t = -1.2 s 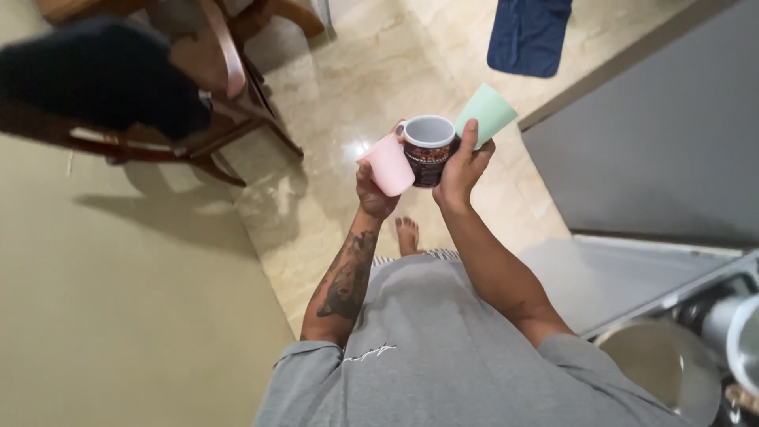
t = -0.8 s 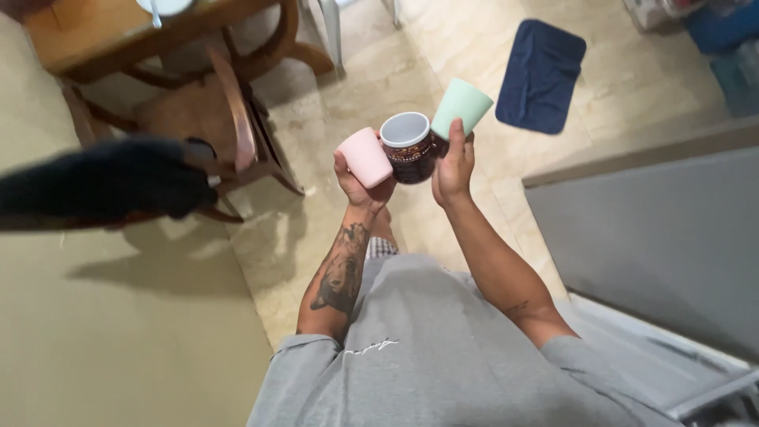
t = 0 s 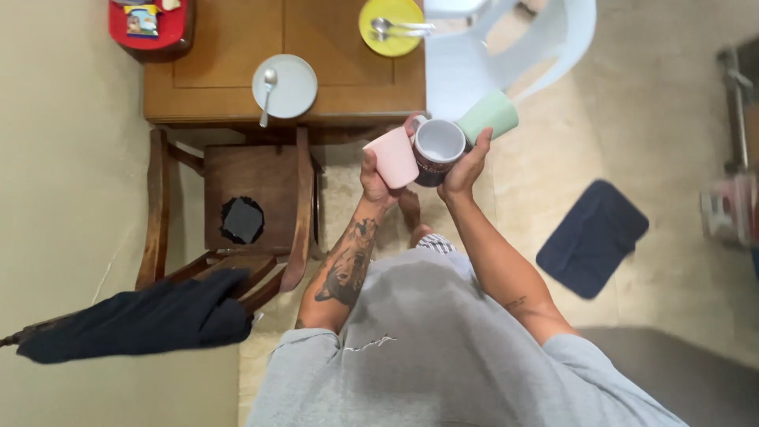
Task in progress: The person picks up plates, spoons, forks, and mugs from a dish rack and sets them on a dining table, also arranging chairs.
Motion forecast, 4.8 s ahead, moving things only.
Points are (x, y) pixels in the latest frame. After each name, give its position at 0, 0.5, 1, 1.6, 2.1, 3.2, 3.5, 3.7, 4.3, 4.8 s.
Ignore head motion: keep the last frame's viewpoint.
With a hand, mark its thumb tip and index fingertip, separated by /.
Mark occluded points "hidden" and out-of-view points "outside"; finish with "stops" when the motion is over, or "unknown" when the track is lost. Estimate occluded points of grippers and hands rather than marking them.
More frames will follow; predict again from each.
pink plastic cup: (393, 158) (368, 54) (287, 26) (302, 31) stops
green plastic cup: (489, 117) outside outside outside outside outside outside stops
dark printed mug with white interior: (436, 151) (423, 56) outside outside outside outside outside stops
left hand: (364, 153)/(403, 133) (345, 42)/(369, 22) (306, 25)/(271, 11) (322, 17)/outside outside outside outside outside outside (367, 24)/(353, 19)
right hand: (493, 132)/(469, 118) (473, 8)/(428, 14) outside outside outside outside outside outside outside outside

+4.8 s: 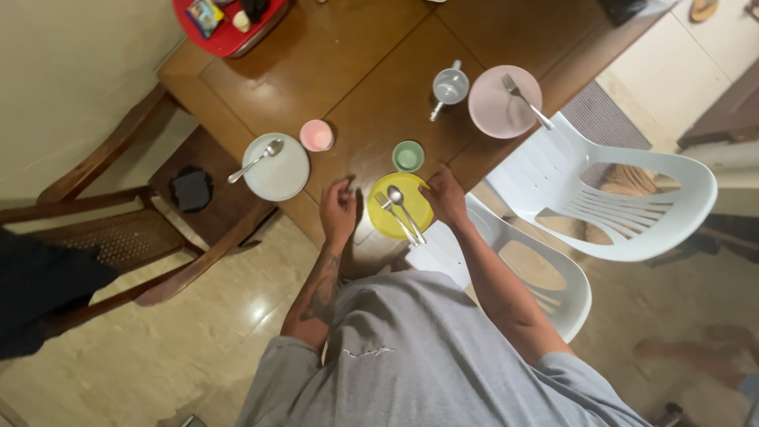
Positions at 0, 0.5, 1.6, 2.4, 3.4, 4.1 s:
pink plastic cup: (317, 135) (317, 135) (295, 124) (297, 127) (297, 127) hidden
green plastic cup: (408, 157) (396, 153) (386, 155) (386, 155) hidden hidden
metal spoon and fork pair: (401, 215) (401, 215) (404, 215) (389, 203) hidden hidden
left hand: (356, 194)/(349, 180) (381, 220)/(374, 203) (317, 145)/(300, 107) (332, 221)/(327, 208) (203, 364)/(189, 365) outside
right hand: (419, 189)/(437, 164) (394, 174)/(414, 137) (409, 247)/(428, 235) (381, 213)/(385, 204) (167, 337)/(174, 332) (48, 407)/(57, 399)

